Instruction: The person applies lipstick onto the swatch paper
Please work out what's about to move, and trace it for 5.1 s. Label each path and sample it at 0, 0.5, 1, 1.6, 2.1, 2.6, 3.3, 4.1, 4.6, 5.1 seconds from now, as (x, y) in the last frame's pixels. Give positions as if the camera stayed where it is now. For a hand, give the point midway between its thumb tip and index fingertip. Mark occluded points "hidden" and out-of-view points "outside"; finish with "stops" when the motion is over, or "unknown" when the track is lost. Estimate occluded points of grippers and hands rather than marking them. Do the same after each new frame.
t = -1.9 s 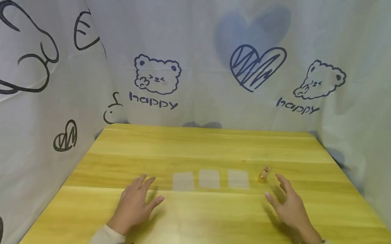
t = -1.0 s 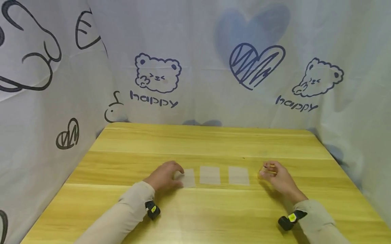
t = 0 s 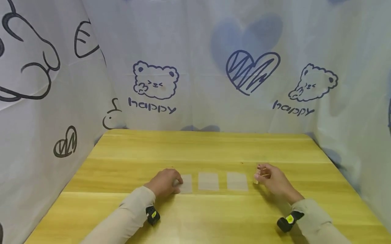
red lipstick in metallic tube: (261, 173) (257, 167) (245, 168) (236, 169) (226, 173) (220, 178) (219, 177) (220, 177) (225, 175) (231, 173)
clear lipstick cap: (257, 177) (252, 163) (240, 164) (230, 167) (219, 171) (211, 177) (208, 176) (208, 177) (206, 175) (201, 177)
left hand: (181, 184) (181, 183) (184, 179) (198, 174) (206, 171) (208, 174) (209, 174) (208, 175) (203, 171) (199, 174)
right hand: (251, 168) (246, 167) (238, 167) (230, 169) (223, 171) (214, 175) (214, 175) (216, 175) (221, 174) (227, 172)

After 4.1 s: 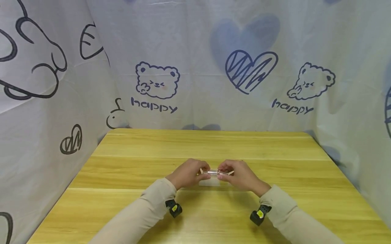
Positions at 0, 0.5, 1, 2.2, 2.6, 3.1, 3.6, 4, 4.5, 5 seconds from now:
red lipstick in metallic tube: (219, 174) (225, 171) (230, 170) (233, 170) (232, 171) (232, 171) (231, 170) (228, 169) (222, 167) (217, 167)
clear lipstick cap: (208, 173) (206, 171) (202, 173) (200, 181) (196, 185) (196, 190) (197, 192) (197, 195) stops
left hand: (208, 171) (203, 168) (200, 171) (197, 184) (197, 187) (196, 189) (199, 186) (201, 180) (207, 163) (208, 158)
right hand: (216, 171) (221, 170) (226, 169) (227, 170) (226, 171) (226, 171) (227, 171) (224, 169) (219, 166) (213, 165)

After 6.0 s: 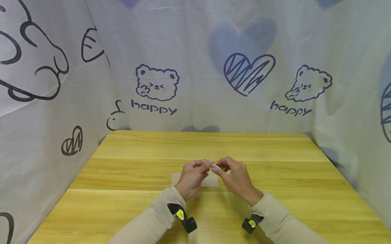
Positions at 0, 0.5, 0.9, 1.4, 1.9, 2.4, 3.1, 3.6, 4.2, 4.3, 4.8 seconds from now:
red lipstick in metallic tube: (213, 165) (212, 165) (213, 165) (210, 164) (210, 164) (210, 164) (207, 164) (206, 161) (205, 164) (205, 165) (200, 167)
left hand: (207, 159) (207, 160) (207, 159) (207, 159) (205, 158) (205, 159) (204, 160) (193, 160) (184, 172) (183, 175) (178, 182)
right hand: (212, 165) (213, 162) (212, 164) (213, 162) (212, 163) (211, 163) (210, 163) (209, 161) (207, 162) (206, 163) (201, 164)

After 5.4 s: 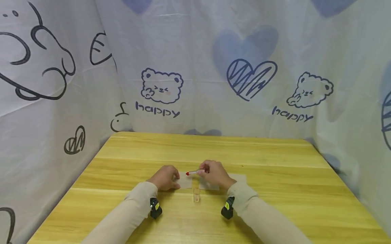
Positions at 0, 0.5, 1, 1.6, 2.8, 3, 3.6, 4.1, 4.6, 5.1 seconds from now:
red lipstick in metallic tube: (195, 172) (193, 172) (193, 172) (193, 172) (192, 182) (192, 182) (193, 179) (199, 177) (205, 173) (211, 172)
left hand: (179, 180) (179, 179) (179, 179) (179, 179) (179, 180) (179, 179) (179, 179) (179, 179) (182, 176) (188, 174)
right hand: (197, 169) (195, 167) (194, 167) (193, 168) (194, 177) (193, 176) (195, 174) (199, 172) (205, 170) (211, 168)

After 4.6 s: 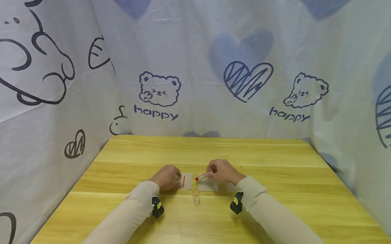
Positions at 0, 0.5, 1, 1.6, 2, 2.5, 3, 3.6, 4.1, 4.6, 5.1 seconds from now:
red lipstick in metallic tube: (204, 175) (210, 174) (214, 173) (216, 173) (215, 173) (215, 174) (215, 176) (216, 180) (216, 183) (217, 179) (222, 176)
left hand: (181, 178) (187, 176) (194, 177) (201, 179) stops
right hand: (204, 171) (210, 169) (214, 169) (216, 168) (215, 169) (215, 170) (215, 171) (216, 175) (216, 176) (218, 174) (223, 172)

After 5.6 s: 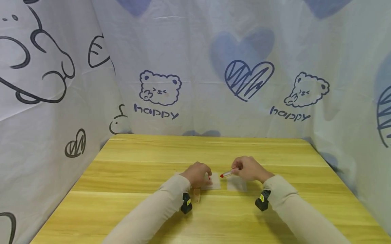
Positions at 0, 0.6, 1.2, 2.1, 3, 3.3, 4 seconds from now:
red lipstick in metallic tube: (229, 173) (237, 171) (241, 172) (242, 176) (244, 183) (244, 181) (244, 169)
left hand: (210, 177) (220, 179) (227, 188) (228, 192) (228, 192) (228, 192) (228, 182)
right hand: (229, 169) (236, 166) (240, 167) (241, 171) (242, 175) (243, 173) (244, 165)

